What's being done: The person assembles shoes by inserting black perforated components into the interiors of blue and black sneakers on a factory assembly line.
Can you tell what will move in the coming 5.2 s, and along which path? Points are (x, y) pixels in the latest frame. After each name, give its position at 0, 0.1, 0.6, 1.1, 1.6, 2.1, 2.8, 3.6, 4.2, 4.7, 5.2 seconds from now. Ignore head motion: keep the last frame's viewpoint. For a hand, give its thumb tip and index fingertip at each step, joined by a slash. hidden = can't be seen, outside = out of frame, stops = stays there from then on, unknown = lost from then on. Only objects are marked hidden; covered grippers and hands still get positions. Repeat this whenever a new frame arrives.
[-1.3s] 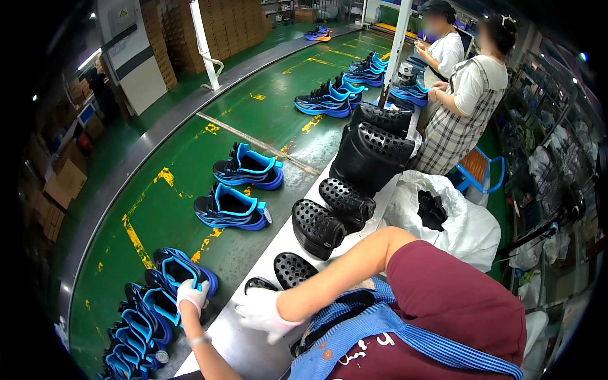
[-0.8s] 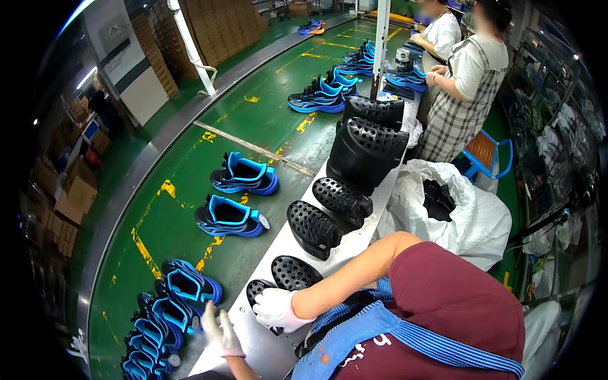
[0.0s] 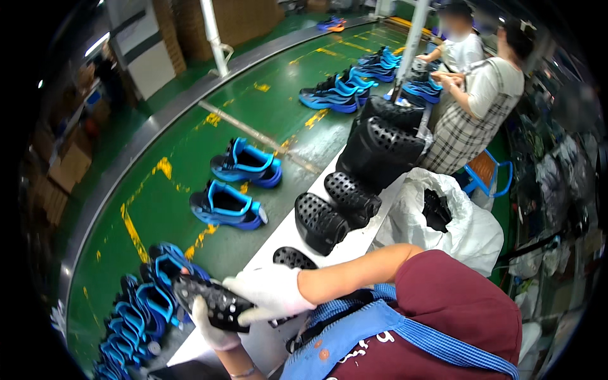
black perforated shoe insert: (214, 302) (215, 297) (227, 251) (250, 196) hidden hidden hidden hidden hidden hidden hidden
black perforated shoe insert: (295, 262) (295, 262) (295, 262) (295, 262) (295, 262) (295, 262) (295, 262) (295, 262) (310, 254) (289, 229) (283, 209)
blue and black sneaker: (226, 206) (226, 206) (226, 206) (220, 207) (217, 207) (217, 206) (220, 217) (223, 223) (221, 223) stops
left hand: (196, 298)/(186, 271) (202, 293)/(178, 273) (210, 261)/(210, 248) (257, 220)/(254, 211) (257, 229)/(254, 223) (260, 224)/(252, 232) (243, 243)/(226, 223) (221, 215)/(206, 210) (218, 219)/(194, 211) (259, 200)/(282, 198) (270, 194)/(268, 186)
right hand: (246, 317)/(236, 287) (245, 311)/(241, 286) (253, 260)/(252, 241) (245, 193)/(256, 179) (229, 209)/(230, 207) (223, 208)/(222, 206) (331, 265)/(318, 239) (344, 281)/(331, 258) (346, 279)/(339, 254) (330, 256)/(317, 227) (306, 221)/(300, 205)

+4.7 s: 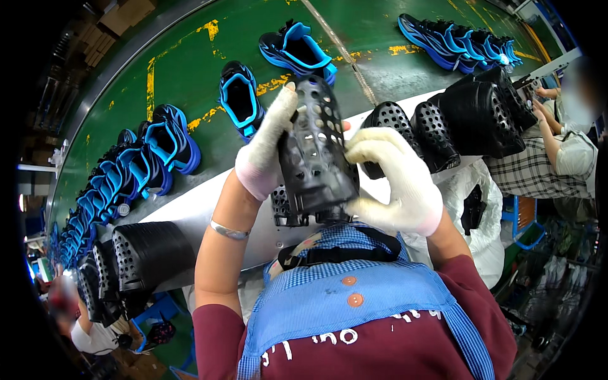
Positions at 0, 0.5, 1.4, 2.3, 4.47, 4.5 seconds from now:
black perforated shoe insert: (316, 144) (328, 115) (340, 86) hidden hidden hidden
blue and black sneaker: (297, 53) (297, 53) (291, 72) (280, 75) (270, 90) (269, 89)
left hand: (294, 87)/(327, 99) (314, 87)/(316, 79) (312, 102)/(308, 94) (320, 116)/(310, 118) (264, 90)/(260, 93) (262, 88)/(258, 92)
right hand: (350, 205)/(355, 160) (343, 143)/(346, 119) (358, 93)/(376, 92) (284, 81)/(282, 74) (375, 196)/(379, 196) (375, 196)/(379, 196)

